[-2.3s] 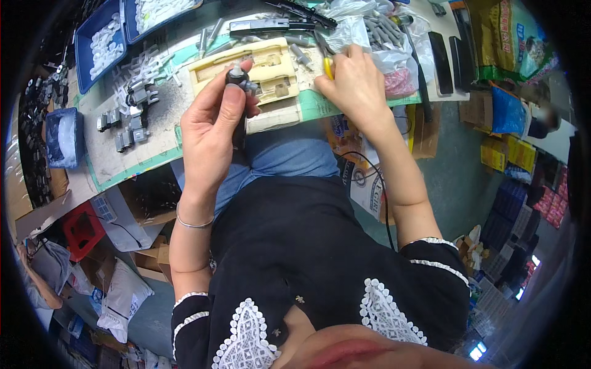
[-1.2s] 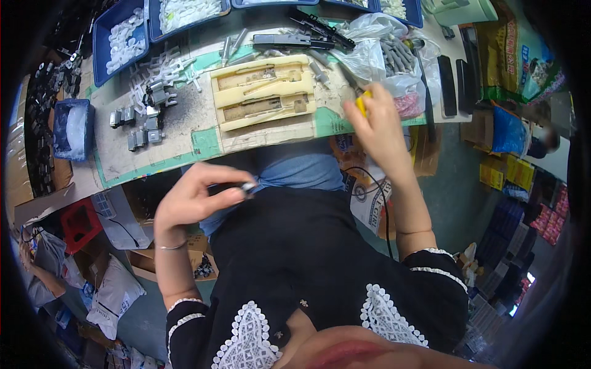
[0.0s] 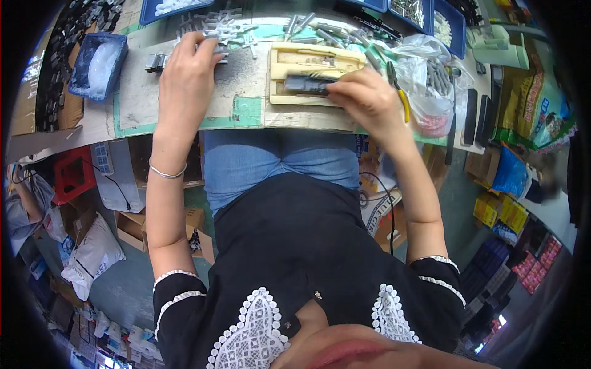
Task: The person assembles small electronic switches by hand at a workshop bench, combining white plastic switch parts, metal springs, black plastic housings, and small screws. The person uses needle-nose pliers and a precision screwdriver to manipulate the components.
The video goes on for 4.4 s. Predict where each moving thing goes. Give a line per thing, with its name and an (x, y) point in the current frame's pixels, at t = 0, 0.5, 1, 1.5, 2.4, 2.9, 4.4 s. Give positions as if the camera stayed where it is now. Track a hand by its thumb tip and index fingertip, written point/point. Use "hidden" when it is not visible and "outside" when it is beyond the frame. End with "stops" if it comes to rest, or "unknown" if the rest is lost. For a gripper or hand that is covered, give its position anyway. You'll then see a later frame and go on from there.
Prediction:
small silver motor: hidden (192, 31) (210, 41) (294, 86) stops
white plastic gear: hidden hidden hidden hidden hidden (368, 15) (312, 93)
thin metal pin: hidden hidden hidden hidden hidden (377, 15) (315, 96)
left hand: (218, 55)/(212, 44) (197, 32)/(189, 31) (190, 42)/(200, 30) (282, 100)/(288, 87) outside (349, 13)/(358, 7) (307, 120)/(305, 114)
right hand: (337, 99)/(334, 89) (327, 105)/(324, 94) (328, 104)/(325, 94) (328, 106)/(325, 96) (392, 4)/(395, 3) (382, 22)/(381, 14) (320, 100)/(324, 92)

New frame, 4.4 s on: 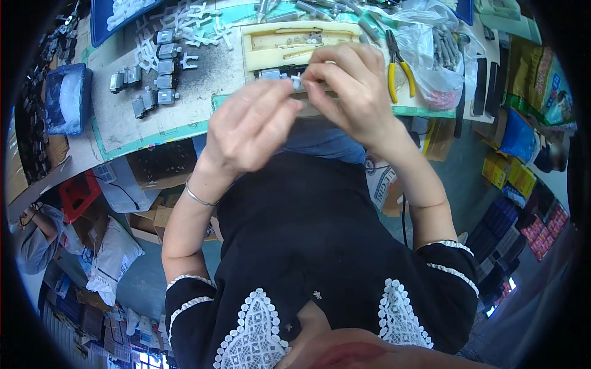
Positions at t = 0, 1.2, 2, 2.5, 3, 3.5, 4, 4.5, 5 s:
white plastic gear: hidden hidden outside (305, 51) (303, 116) (301, 74) stops
thin metal pin: hidden hidden outside (315, 51) hidden hidden hidden hidden hidden
left hand: (296, 112)/(291, 109) outside outside (289, 58)/(295, 44) (293, 131)/(294, 121) (295, 110)/(296, 91) (300, 121)/(296, 81) (279, 82)/(269, 60) outside
right hand: (309, 85)/(312, 76) outside outside (322, 77)/(339, 79) (313, 128)/(314, 116) (311, 82)/(312, 75) (314, 86)/(310, 78) outside outside

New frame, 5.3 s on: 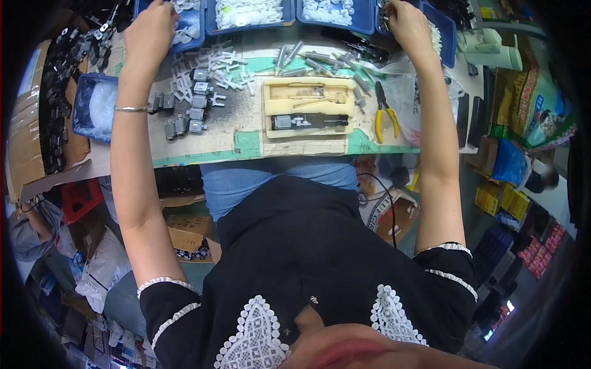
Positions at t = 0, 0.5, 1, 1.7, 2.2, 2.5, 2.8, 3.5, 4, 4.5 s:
white plastic gear: hidden hidden (297, 93) (309, 107) (310, 155) (314, 140) (314, 120) stops
thin metal pin: hidden hidden (310, 92) (315, 108) hidden hidden hidden hidden hidden hidden
left hand: (174, 16)/(168, 15) (172, 13)/(164, 13) (280, 82)/(300, 84) (289, 92)/(310, 105) (308, 161)/(306, 151) (310, 158)/(304, 134) (302, 145)/(304, 129) (309, 147)/(315, 129) (225, 120)/(234, 96) (229, 107)/(232, 101)
right hand: (394, 15)/(391, 10) (416, 16)/(415, 17) (317, 102)/(339, 107) (315, 121)/(336, 126) (323, 167)/(318, 157) (323, 147)/(326, 140) (323, 127)/(325, 124) (323, 131)/(319, 116) (374, 109)/(381, 89) (418, 92)/(423, 86)

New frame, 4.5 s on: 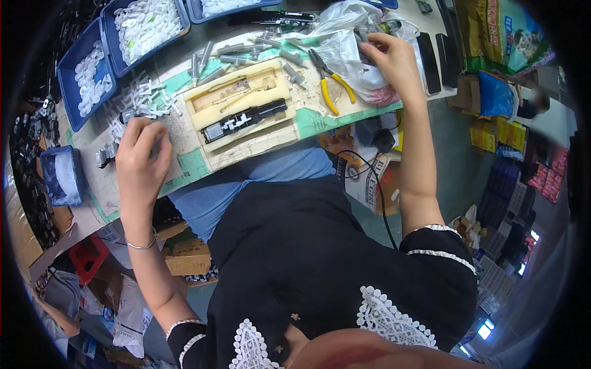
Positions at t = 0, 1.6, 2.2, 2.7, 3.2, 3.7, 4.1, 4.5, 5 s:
grey cylinder tube: (366, 42) (209, 75) (156, 116) (170, 123) (225, 149) (262, 114) stops
white plastic plunger: hidden hidden (79, 166) (160, 130) (219, 155) (247, 118) (250, 114) (243, 118) (243, 118)
left hand: (163, 135)/(162, 128) (67, 175)/(66, 171) (80, 172)/(75, 162) (145, 143)/(142, 126) (221, 161)/(215, 145) (242, 143)/(239, 127) (246, 137)/(243, 118) (162, 116)/(148, 96) (66, 66)/(57, 67)
right hand: (364, 45)/(368, 37) (235, 80)/(225, 51) (201, 113)/(180, 82) (212, 132)/(197, 100) (260, 158)/(249, 133) (286, 124)/(280, 107) (285, 121)/(281, 104) (311, 89)/(311, 72) (302, 83)/(299, 70)

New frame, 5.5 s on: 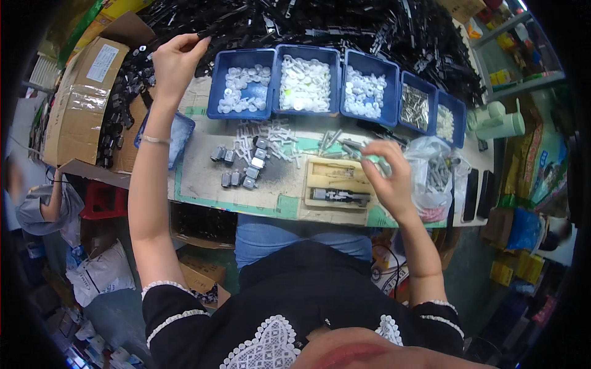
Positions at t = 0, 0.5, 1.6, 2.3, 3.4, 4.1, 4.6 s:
small hammer with yellow tip: (453, 194) (453, 194) (455, 170) (385, 206) (392, 205) (368, 202) (341, 193)
black plastic housing: (340, 196) (340, 196) (340, 196) (350, 197) (351, 199) (333, 192) (329, 191)
black plastic cover with loop: (222, 37) (299, 139) (288, 163) stops
black plastic cover: hidden (354, 153) (344, 193) (349, 193) (350, 195) (332, 189) (327, 187)
left hand: (206, 41)/(200, 40) (271, 150)/(271, 148) (321, 200)/(333, 190) (335, 200)/(339, 190) (335, 199)/(336, 191) (329, 227)/(328, 229) (332, 229)/(333, 224)
right hand: (366, 161)/(366, 151) (362, 149)/(357, 139) (452, 167)/(459, 158) (379, 206)/(379, 190) (386, 204)/(387, 202) (353, 203)/(354, 184) (330, 196)/(330, 180)

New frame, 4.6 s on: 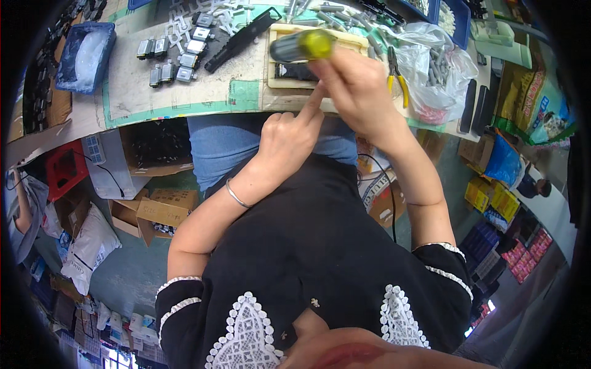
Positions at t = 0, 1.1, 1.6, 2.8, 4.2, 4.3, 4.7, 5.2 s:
small hammer with yellow tip: (323, 63) (452, 100) (452, 100) (452, 100) (452, 100) (452, 100) hidden hidden
black plastic housing: (300, 76) (318, 51) (318, 61) hidden hidden hidden hidden hidden
black plastic cover: (297, 71) (309, 48) (310, 60) hidden hidden hidden hidden hidden
left hand: (308, 124)/(310, 117) (313, 52)/(310, 24) (321, 62)/(319, 48) (196, 142)/(194, 125) (293, 85)/(296, 74) (283, 89)/(286, 76) (225, 36)/(219, 9) outside
right hand: (306, 69)/(304, 48) (380, 93)/(389, 96) (393, 104)/(394, 122) (387, 43)/(392, 30) (329, 84)/(337, 83) (328, 83)/(336, 83) (407, 14)/(404, 7) outside

